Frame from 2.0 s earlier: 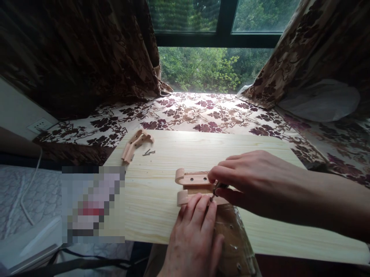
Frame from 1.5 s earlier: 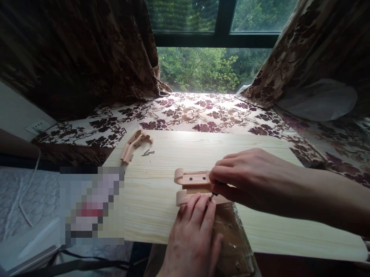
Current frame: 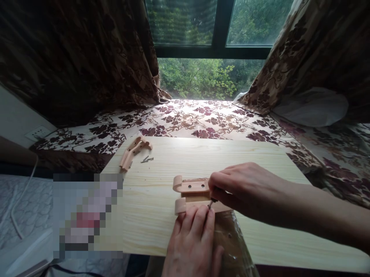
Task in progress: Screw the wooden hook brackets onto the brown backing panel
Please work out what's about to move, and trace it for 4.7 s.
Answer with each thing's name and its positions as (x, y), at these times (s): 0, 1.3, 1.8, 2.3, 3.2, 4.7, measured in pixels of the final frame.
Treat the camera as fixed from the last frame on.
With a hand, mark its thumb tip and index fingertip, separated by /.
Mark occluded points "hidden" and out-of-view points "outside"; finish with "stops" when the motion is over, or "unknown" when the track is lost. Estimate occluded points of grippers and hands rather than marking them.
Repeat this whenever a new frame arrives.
small dark screw: (209, 207) hidden hidden (205, 214) (207, 207) (208, 205)
wooden hook bracket: (200, 205) (205, 216) (205, 216) (201, 212) (201, 207) (201, 206)
left hand: (218, 244)/(213, 212) (103, 230)/(93, 213) (99, 247)/(104, 233) (227, 250)/(217, 231) (220, 243)/(213, 217) (219, 242)/(213, 218)

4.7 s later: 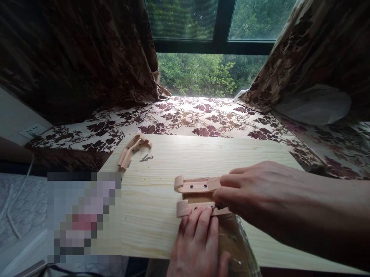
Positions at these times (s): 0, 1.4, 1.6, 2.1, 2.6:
right hand: (228, 204)/(219, 207) (226, 206)/(219, 218) (229, 201)/(218, 208) (233, 203)/(221, 213) (226, 204)/(226, 210)

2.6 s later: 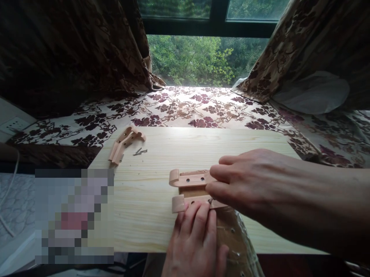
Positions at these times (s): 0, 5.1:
black-handled screwdriver: (212, 199) (241, 200)
left hand: (218, 239)/(216, 214) outside/(230, 236)
right hand: (225, 200)/(225, 207) (247, 206)/(236, 201)

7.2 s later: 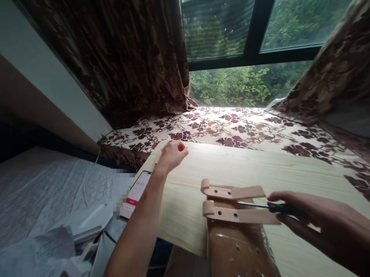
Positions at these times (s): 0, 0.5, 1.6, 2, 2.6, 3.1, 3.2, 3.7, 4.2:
black-handled screwdriver: hidden (271, 212) (258, 218) (245, 213) (243, 211) (238, 211) (237, 209) stops
small dark screw: (187, 148) (228, 208) hidden hidden (223, 209) (220, 209) stops
left hand: (191, 149)/(189, 147) (222, 203)/(227, 211) (222, 206)/(221, 216) (222, 207)/(222, 216) (219, 208)/(230, 204) (205, 240)/(217, 235) (206, 241)/(218, 236) (217, 218)/(212, 196) (221, 213)/(218, 198)

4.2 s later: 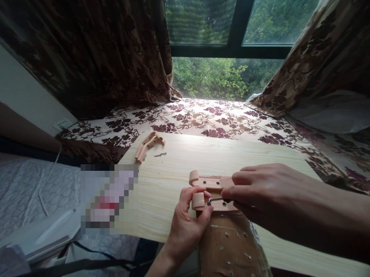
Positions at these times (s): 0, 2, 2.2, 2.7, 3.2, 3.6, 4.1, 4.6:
black-handled screwdriver: (224, 199) (214, 191) (216, 190) (216, 191) (215, 196) (218, 194) (217, 192) (215, 197)
left hand: (208, 205)/(205, 191) (220, 234)/(212, 203) (221, 233)/(211, 203) (221, 235)/(212, 204) (217, 235)/(211, 204) (219, 233)/(212, 203) (219, 233)/(211, 204) (216, 232)/(212, 205)
right hand: (237, 197)/(227, 209) (222, 188)/(234, 197) (222, 188)/(230, 195) (221, 191)/(230, 198) (225, 196)/(223, 202) (230, 194)/(227, 197) (228, 194)/(226, 196) (225, 195)/(222, 201)

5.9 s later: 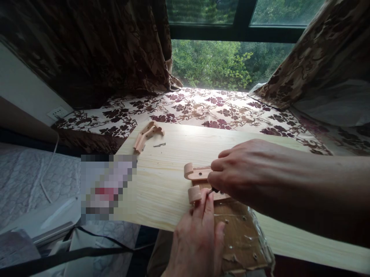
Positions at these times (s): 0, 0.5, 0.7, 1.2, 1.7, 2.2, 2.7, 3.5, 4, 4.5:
black-handled screwdriver: (214, 189) (215, 185) (215, 183) (217, 186) (215, 186) (216, 181) (217, 181) (217, 184) (218, 186) (219, 183)
left hand: (217, 221)/(212, 194) (217, 220)/(211, 193) (216, 221)/(211, 193) (215, 223)/(211, 194) (213, 221)/(211, 193) (213, 221)/(210, 193) (213, 222)/(210, 193) (212, 221)/(213, 199) (213, 235)/(211, 206) (216, 232)/(210, 200)

